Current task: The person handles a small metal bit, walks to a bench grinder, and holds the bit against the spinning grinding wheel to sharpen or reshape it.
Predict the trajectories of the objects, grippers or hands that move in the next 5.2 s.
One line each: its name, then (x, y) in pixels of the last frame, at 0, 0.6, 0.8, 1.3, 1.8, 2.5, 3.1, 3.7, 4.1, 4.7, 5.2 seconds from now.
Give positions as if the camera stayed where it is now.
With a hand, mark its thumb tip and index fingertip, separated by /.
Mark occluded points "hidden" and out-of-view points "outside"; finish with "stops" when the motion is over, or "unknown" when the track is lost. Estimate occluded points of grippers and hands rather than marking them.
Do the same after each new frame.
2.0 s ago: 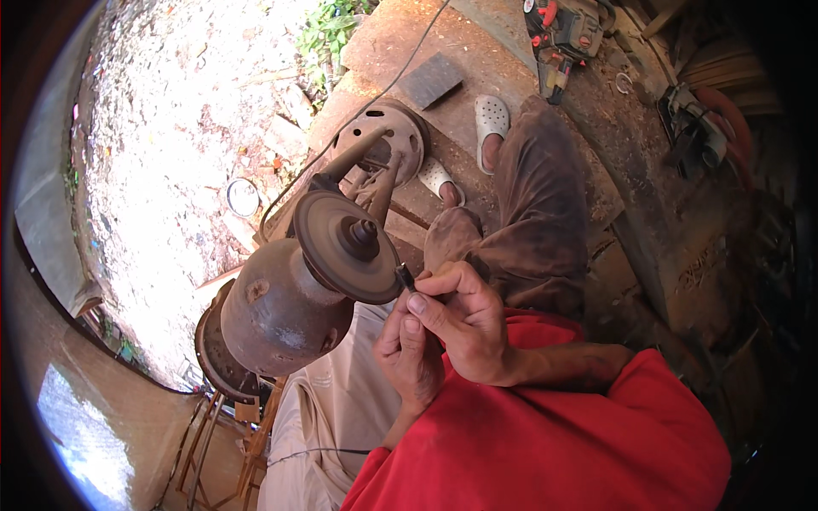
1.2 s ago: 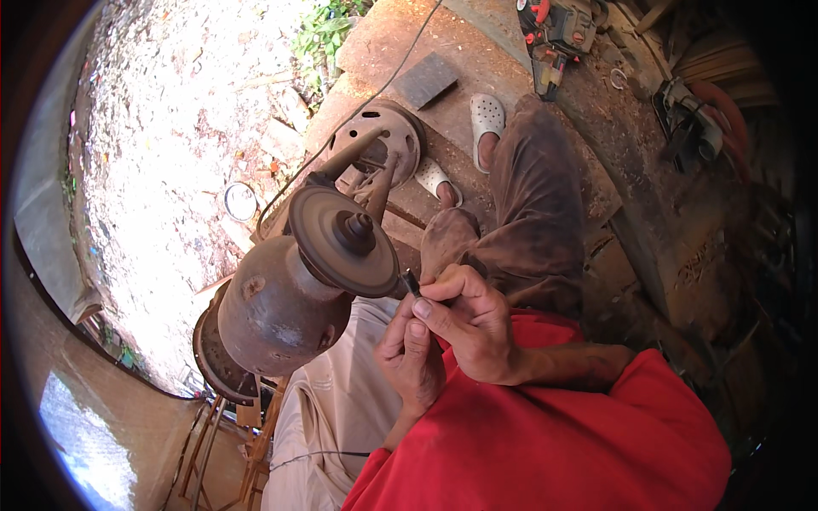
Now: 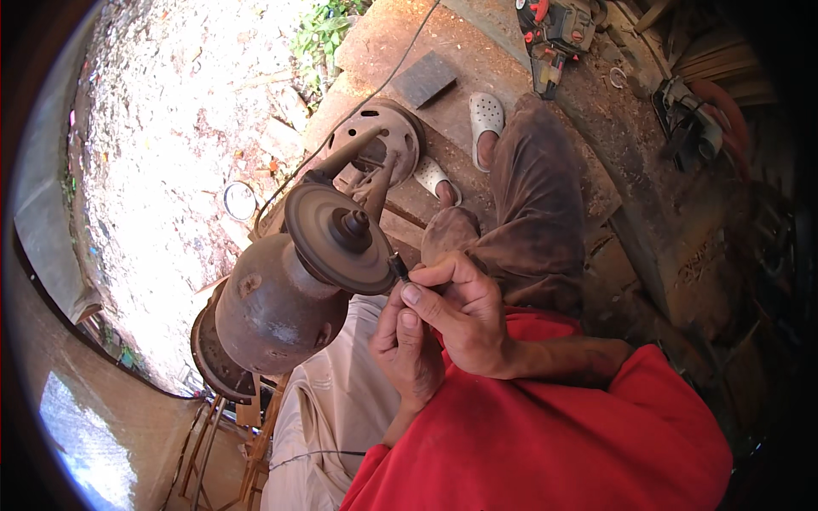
small dark metal bit: (400, 267) (409, 282) (430, 285) (433, 279) (406, 265) (406, 272) (434, 288) (439, 284) (405, 265) (402, 269) (406, 278)
left hand: (408, 315)/(409, 278) (416, 325)/(417, 288) (429, 319)/(423, 283) (442, 316)/(431, 277) (421, 314)/(411, 277) (418, 321)/(416, 279) (439, 328)/(432, 283) (439, 316)/(439, 284) (416, 313)/(417, 277) (402, 318)/(422, 286) (407, 324)/(419, 284)
right hand: (414, 295)/(418, 285) (424, 306)/(425, 297) (443, 307)/(444, 298) (459, 293)/(449, 287) (421, 291)/(421, 274) (418, 299)/(421, 290) (446, 312)/(448, 300) (460, 300)/(455, 294) (419, 293)/(420, 279) (415, 298)/(418, 290) (421, 305)/(422, 297)

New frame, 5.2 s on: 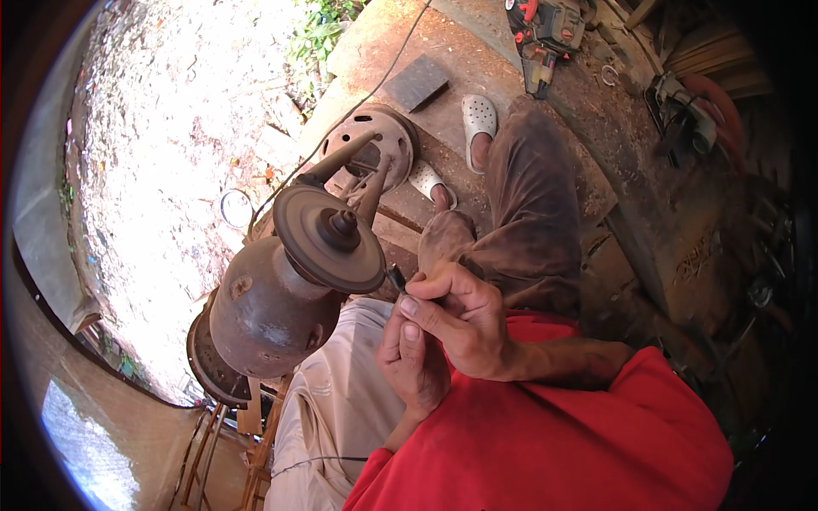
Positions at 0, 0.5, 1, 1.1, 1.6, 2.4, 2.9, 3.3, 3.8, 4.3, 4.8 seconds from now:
small dark metal bit: (397, 278) (431, 290) (436, 290) (437, 291) (407, 271) (396, 279) (400, 283) (407, 287) (423, 293) stops
left hand: (400, 325)/(412, 285) (421, 313)/(434, 284) (422, 295)/(444, 290) (422, 297)/(446, 290) (399, 319)/(420, 281) (404, 321)/(413, 279) (406, 327)/(416, 283) (410, 327)/(421, 285) (408, 309)/(424, 289) (411, 300)/(426, 282) (409, 301)/(423, 285)
right hand: (412, 306)/(414, 297) (451, 308)/(446, 302) (456, 308)/(450, 298) (455, 310)/(451, 300) (428, 300)/(426, 281) (413, 304)/(410, 295) (416, 309)/(413, 299) (424, 311)/(421, 303) (444, 312)/(436, 300) stops

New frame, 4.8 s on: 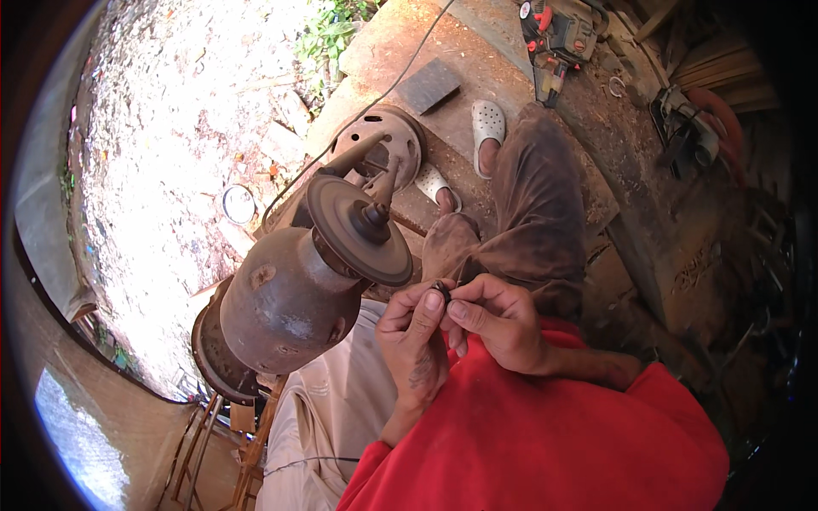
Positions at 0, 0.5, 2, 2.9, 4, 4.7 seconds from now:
small dark metal bit: (441, 291) (427, 261) (441, 285) (434, 293) (412, 293) (407, 292)
left hand: (429, 298)/(443, 282) (412, 291)/(431, 280) (418, 301)/(440, 278) (441, 308)/(420, 294) (411, 305)/(395, 296) (412, 303)/(390, 298)
right hand: (462, 307)/(450, 302) (443, 289)/(437, 272) (457, 314)/(453, 299) (467, 283)/(460, 282) (434, 287)/(436, 278) (431, 289)/(432, 276)

